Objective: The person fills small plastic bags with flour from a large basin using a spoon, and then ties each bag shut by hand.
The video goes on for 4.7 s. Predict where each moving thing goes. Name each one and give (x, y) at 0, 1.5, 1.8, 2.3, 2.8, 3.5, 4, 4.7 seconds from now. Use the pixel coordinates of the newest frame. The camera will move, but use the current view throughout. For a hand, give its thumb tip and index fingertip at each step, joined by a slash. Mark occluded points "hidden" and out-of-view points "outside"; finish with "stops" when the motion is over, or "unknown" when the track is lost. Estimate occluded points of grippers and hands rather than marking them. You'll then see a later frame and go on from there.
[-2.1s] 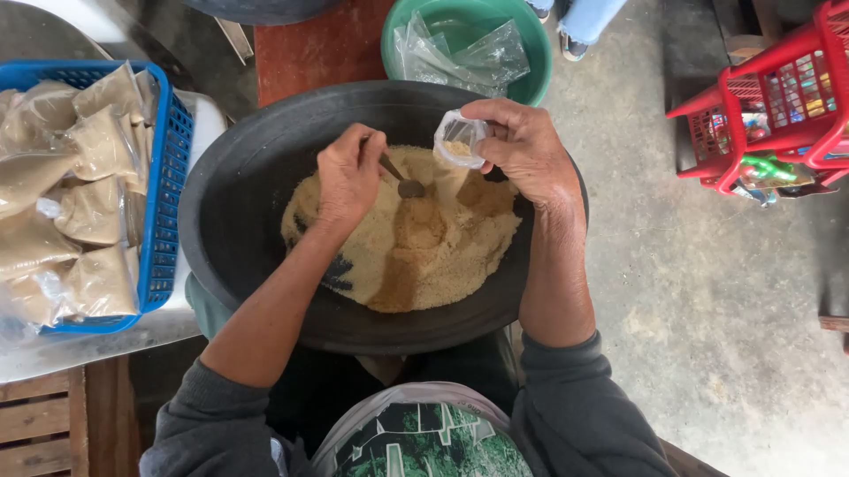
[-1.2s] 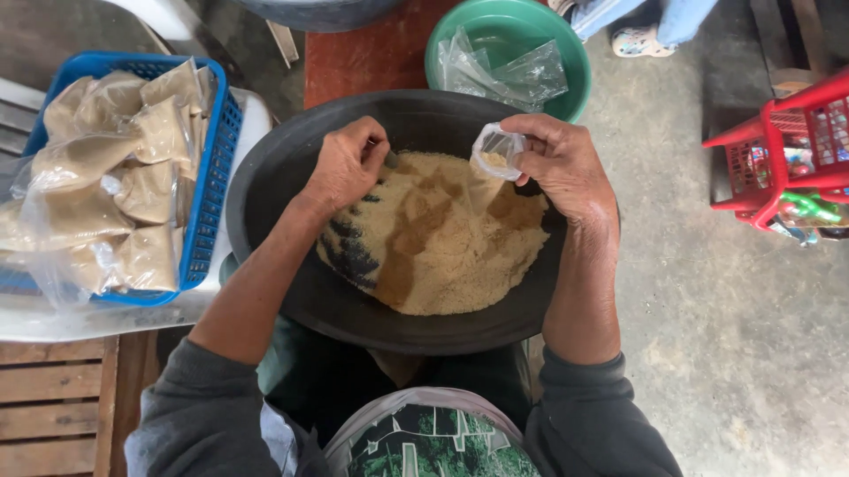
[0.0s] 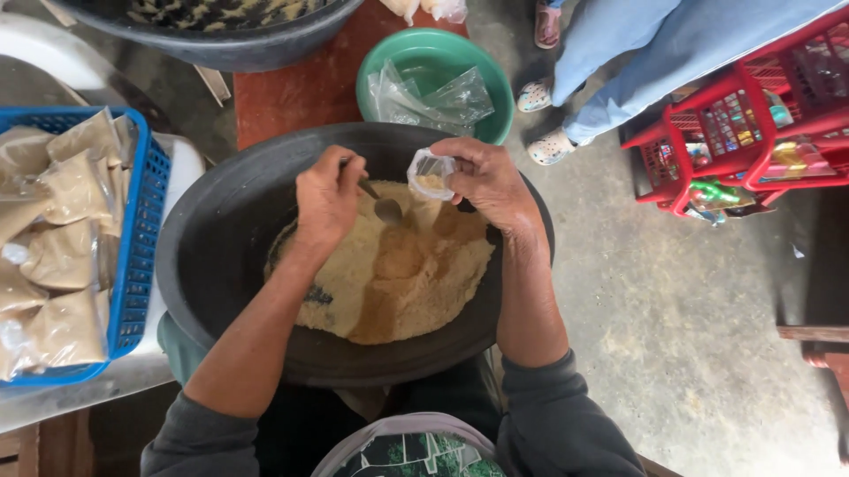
metal spoon: (373, 195) (385, 213) (383, 217) (378, 216) (372, 211) (373, 210) (374, 200) (367, 198)
left hand: (360, 158)/(357, 165) (362, 166)/(368, 185) (359, 166)/(367, 185) (355, 162)/(363, 181) (351, 157)/(357, 176) (349, 158)/(357, 176) (336, 153)/(349, 171) (343, 158)/(351, 175)

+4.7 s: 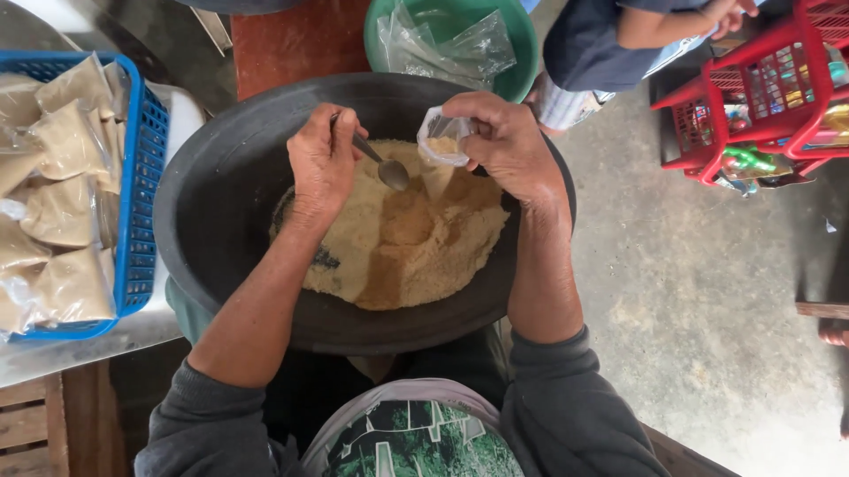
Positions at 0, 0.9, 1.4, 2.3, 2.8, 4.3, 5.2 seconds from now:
metal spoon: (373, 155) (381, 176) (371, 174) (347, 114) hidden (364, 161) (376, 187)
small clear plastic bag of flour: (442, 148) (446, 145) (443, 145) (428, 172) (435, 171) (441, 143) (438, 147)
left hand: (346, 109)/(355, 129) (358, 127)/(365, 145) (349, 124)/(358, 143) (282, 20)/(308, 59) (436, 133)/(426, 145) (339, 108)/(340, 134) (354, 144)/(360, 160)
right hand: (469, 146)/(445, 109) (471, 143)/(446, 110) (467, 146)/(446, 110) (442, 171)/(408, 139) (435, 163)/(413, 127) (465, 141)/(442, 108) (460, 144)/(440, 113)

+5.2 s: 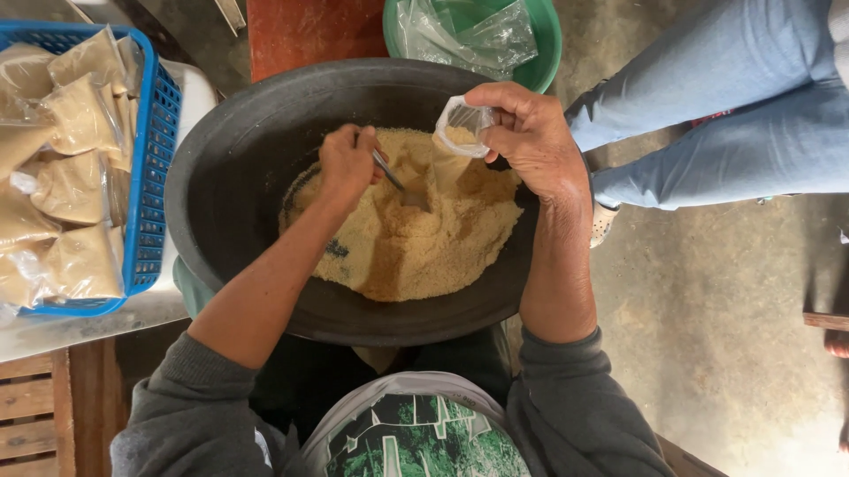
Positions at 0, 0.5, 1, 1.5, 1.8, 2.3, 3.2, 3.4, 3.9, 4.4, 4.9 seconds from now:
metal spoon: (391, 176) (389, 184) (366, 180) (369, 107) (423, 122) (423, 108) (377, 190) (380, 192) (388, 198) (398, 191) (361, 135)
small clear plastic bag of flour: (460, 138) (459, 140) (451, 148) (444, 170) (439, 162) (441, 156) (455, 143) (457, 141) (461, 136) stops
left hand: (371, 131)/(377, 147) (375, 140)/(383, 161) (325, 113)/(337, 136) outside/(326, 41) (426, 55)/(420, 92) (406, 79)/(408, 100) (375, 131)/(364, 153) (380, 150)/(364, 173) (386, 151)/(378, 171) (391, 146)/(392, 166) (335, 91)/(344, 103)
right hand: (483, 136)/(465, 103) (483, 138)/(462, 104) (476, 148)/(450, 107) (462, 163)/(432, 129) (467, 162)/(432, 130) (465, 153)/(439, 123) (479, 140)/(458, 107) (480, 137)/(462, 104) (486, 136)/(466, 101) (486, 132)/(468, 96) (489, 132)/(474, 93)

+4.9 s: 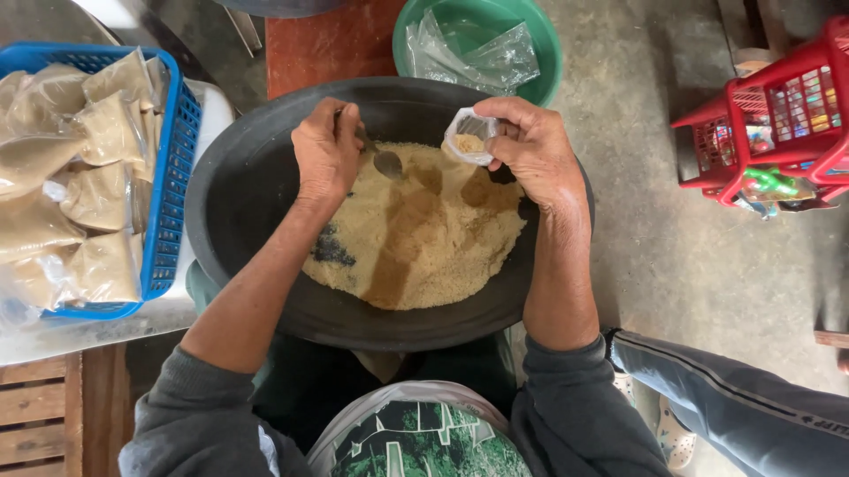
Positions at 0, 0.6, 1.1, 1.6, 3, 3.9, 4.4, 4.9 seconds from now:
metal spoon: (371, 148) (369, 171) (385, 162) (381, 165) (369, 174) (393, 141) (413, 114) (375, 161)
small clear plastic bag of flour: (467, 147) (467, 148) (466, 148) (466, 148) (456, 159) (466, 180) (451, 168) (457, 158)
left hand: (348, 107)/(356, 118) (369, 128)/(361, 137) (356, 123)/(367, 138) (346, 119)/(360, 138) (323, 107)/(338, 129) (481, 150)/(471, 159) (374, 68)/(390, 77) (350, 103)/(351, 122)
right hand: (492, 146)/(479, 109) (493, 148)/(477, 108) (493, 147)/(478, 110) (492, 149)/(480, 111) (478, 157)/(459, 119) (462, 166)/(444, 134) (471, 162)/(450, 130) (479, 152)/(459, 125)

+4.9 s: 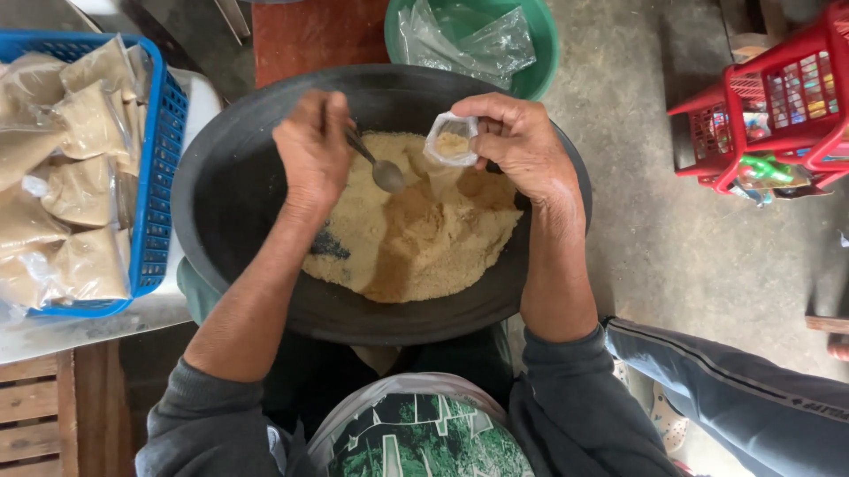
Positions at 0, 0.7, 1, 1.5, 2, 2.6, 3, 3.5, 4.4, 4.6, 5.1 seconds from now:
metal spoon: (366, 154) (381, 177) (388, 187) (379, 164) (386, 183) (376, 179) (356, 152) (396, 117) (337, 90) (333, 127) (387, 189)
small clear plastic bag of flour: (450, 150) (449, 148) (452, 146) (453, 145) (455, 144) (453, 147) (441, 162) (433, 168) (442, 158) (447, 152) (448, 151)
left hand: (338, 93)/(340, 113) (378, 143)/(373, 163) (382, 130)/(374, 155) (354, 116)/(356, 139) (367, 145)/(375, 154) (346, 124)/(358, 144) (291, 63)/(312, 95) (386, 43)/(393, 81) (249, 19)/(274, 40) (282, 71)/(299, 93) (384, 148)/(380, 164)
right hand: (473, 143)/(452, 115) (476, 144)/(452, 113) (479, 140)/(455, 111) (480, 139)/(460, 108) (481, 140)/(459, 107) (478, 144)/(456, 104) (464, 161)/(439, 126) (454, 167)/(428, 134) (466, 153)/(441, 124) (471, 146)/(450, 115) (475, 146)/(455, 108)

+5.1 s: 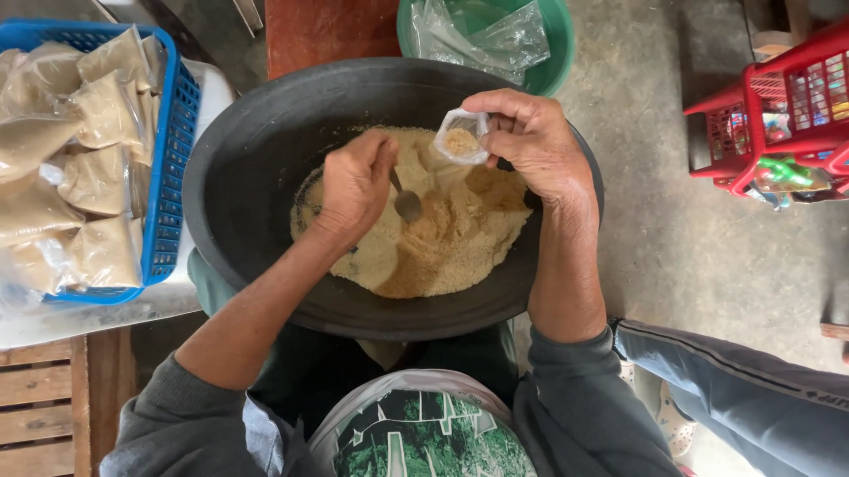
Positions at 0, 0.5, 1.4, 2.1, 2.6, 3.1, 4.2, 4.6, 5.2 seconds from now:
metal spoon: (397, 183) (392, 187) (394, 188) (383, 186) (358, 119) hidden (382, 131) (441, 151) (411, 182)
small clear plastic bag of flour: (459, 146) (462, 144) (464, 143) (462, 144) (453, 160) (462, 165) (485, 132) (501, 125) (487, 133)
left hand: (395, 142)/(391, 158) (386, 135)/(382, 158) (375, 144)/(380, 163) (357, 137)/(366, 154) (287, 29)/(308, 57) (470, 121)/(466, 139) (331, 87)/(336, 94) (436, 124)/(433, 136) (397, 160)/(395, 171)
right hand: (487, 142)/(468, 102) (491, 137)/(468, 105) (490, 137)/(469, 105) (492, 141)/(473, 104) (470, 156)/(447, 121) (468, 154)/(444, 116) (507, 101)/(505, 85) (534, 97)/(533, 80) (517, 98)/(517, 91)

